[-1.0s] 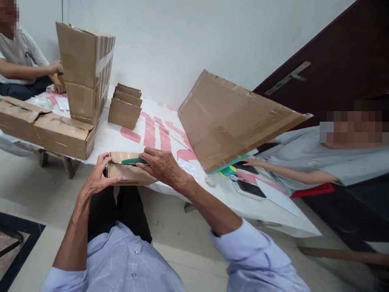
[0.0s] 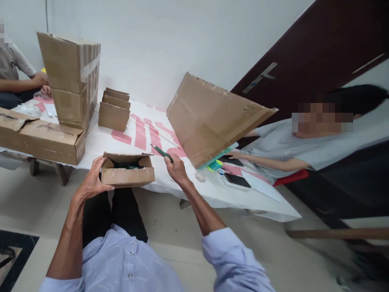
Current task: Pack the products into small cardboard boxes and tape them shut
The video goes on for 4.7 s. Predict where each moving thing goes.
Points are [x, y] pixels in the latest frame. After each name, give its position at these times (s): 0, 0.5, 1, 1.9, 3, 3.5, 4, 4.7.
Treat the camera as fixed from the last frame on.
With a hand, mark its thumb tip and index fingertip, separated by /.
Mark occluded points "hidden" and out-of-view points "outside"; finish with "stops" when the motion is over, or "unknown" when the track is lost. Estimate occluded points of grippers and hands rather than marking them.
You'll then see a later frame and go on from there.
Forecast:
green utility knife: [163, 153] [155, 163] stops
left hand: [114, 187]/[109, 157] [111, 183]/[104, 156] [109, 183]/[102, 153] [110, 185]/[103, 153] [115, 171]/[110, 160] [115, 167]/[111, 168] [114, 167]/[111, 168] [114, 164]/[109, 165]
right hand: [165, 157]/[162, 156] [157, 157]/[154, 155] [147, 149]/[145, 147] [133, 166]/[133, 170] [138, 171]/[134, 174] [163, 161]/[160, 164] [146, 170]/[149, 171] [161, 161]/[162, 163]

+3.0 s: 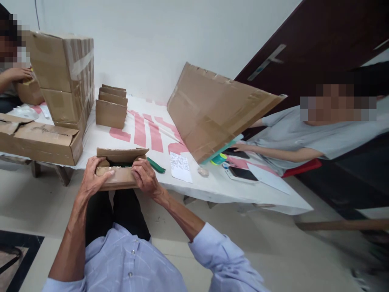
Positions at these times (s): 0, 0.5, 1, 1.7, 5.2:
small cardboard box: [122, 170] [123, 167] [122, 167] [121, 164] [119, 154]
left hand: [112, 171]/[106, 160] [111, 167]/[108, 169] [111, 167]/[107, 169] [110, 164]/[106, 165] [110, 164]/[100, 144]
right hand: [134, 170]/[131, 174] [159, 159]/[157, 162] [144, 168]/[146, 170] [158, 158]/[159, 160] unknown

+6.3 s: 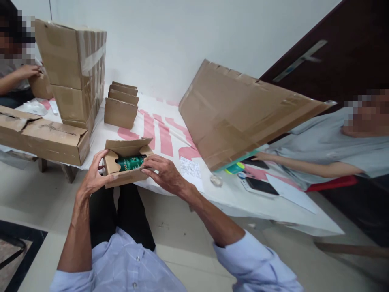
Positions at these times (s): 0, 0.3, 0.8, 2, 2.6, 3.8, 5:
small cardboard box: [128, 162] [129, 164] [128, 165] hidden [108, 144] [108, 144] [137, 154]
green canister with lid: [131, 163] [131, 163] [127, 164] [137, 131] [142, 146] [129, 156] hidden
right hand: [143, 169]/[140, 170] [141, 181]/[139, 182] [131, 167]/[128, 161] [141, 139]/[140, 118] [168, 134]/[146, 118] [141, 155]/[135, 138] unknown

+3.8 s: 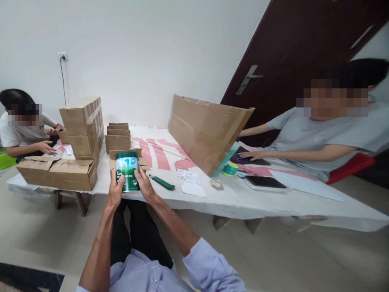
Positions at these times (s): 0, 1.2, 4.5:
small cardboard box: [126, 161] [136, 172] [127, 160]
green canister with lid: [127, 171] hidden [128, 130]
left hand: [123, 174]/[119, 165] [122, 180]/[126, 175] [124, 178]/[122, 185]

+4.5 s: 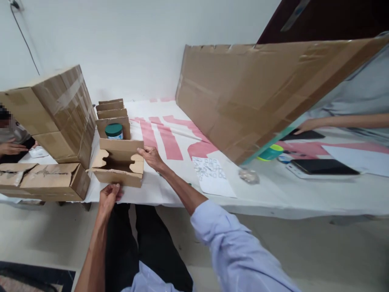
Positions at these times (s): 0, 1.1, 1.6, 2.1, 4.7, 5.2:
small cardboard box: [119, 165] [113, 141] [113, 129] [116, 135] stops
green utility knife: hidden [168, 177] [168, 177] [168, 179] [174, 188] [174, 188]
left hand: [120, 183]/[119, 189] [122, 150]/[121, 158] [122, 138]/[121, 143] [126, 170]/[122, 160] unknown
right hand: [135, 148]/[139, 154] [170, 180]/[169, 176] stops

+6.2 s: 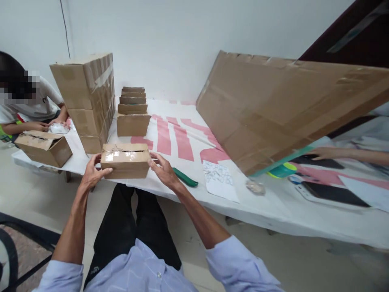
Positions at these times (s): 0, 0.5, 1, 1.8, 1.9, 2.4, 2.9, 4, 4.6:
small cardboard box with clear tape: [125, 161] [140, 164] [148, 164] [146, 167] [146, 167] [141, 168] [147, 167] [150, 167] [152, 167]
left hand: [112, 168]/[104, 155] [122, 177]/[117, 155] [131, 184]/[120, 158] [137, 189]/[120, 162] [137, 189]/[120, 162] [144, 189]/[127, 161] [150, 191]/[132, 161] [151, 189]/[134, 162] [153, 189]/[139, 163]
right hand: [148, 159]/[147, 153] [165, 164]/[164, 159] [168, 163]/[167, 160] [169, 162]/[168, 157] [166, 161]/[165, 155] [136, 171]/[132, 174] [139, 171]/[139, 175] [138, 172]/[137, 172] [141, 173]/[141, 174]

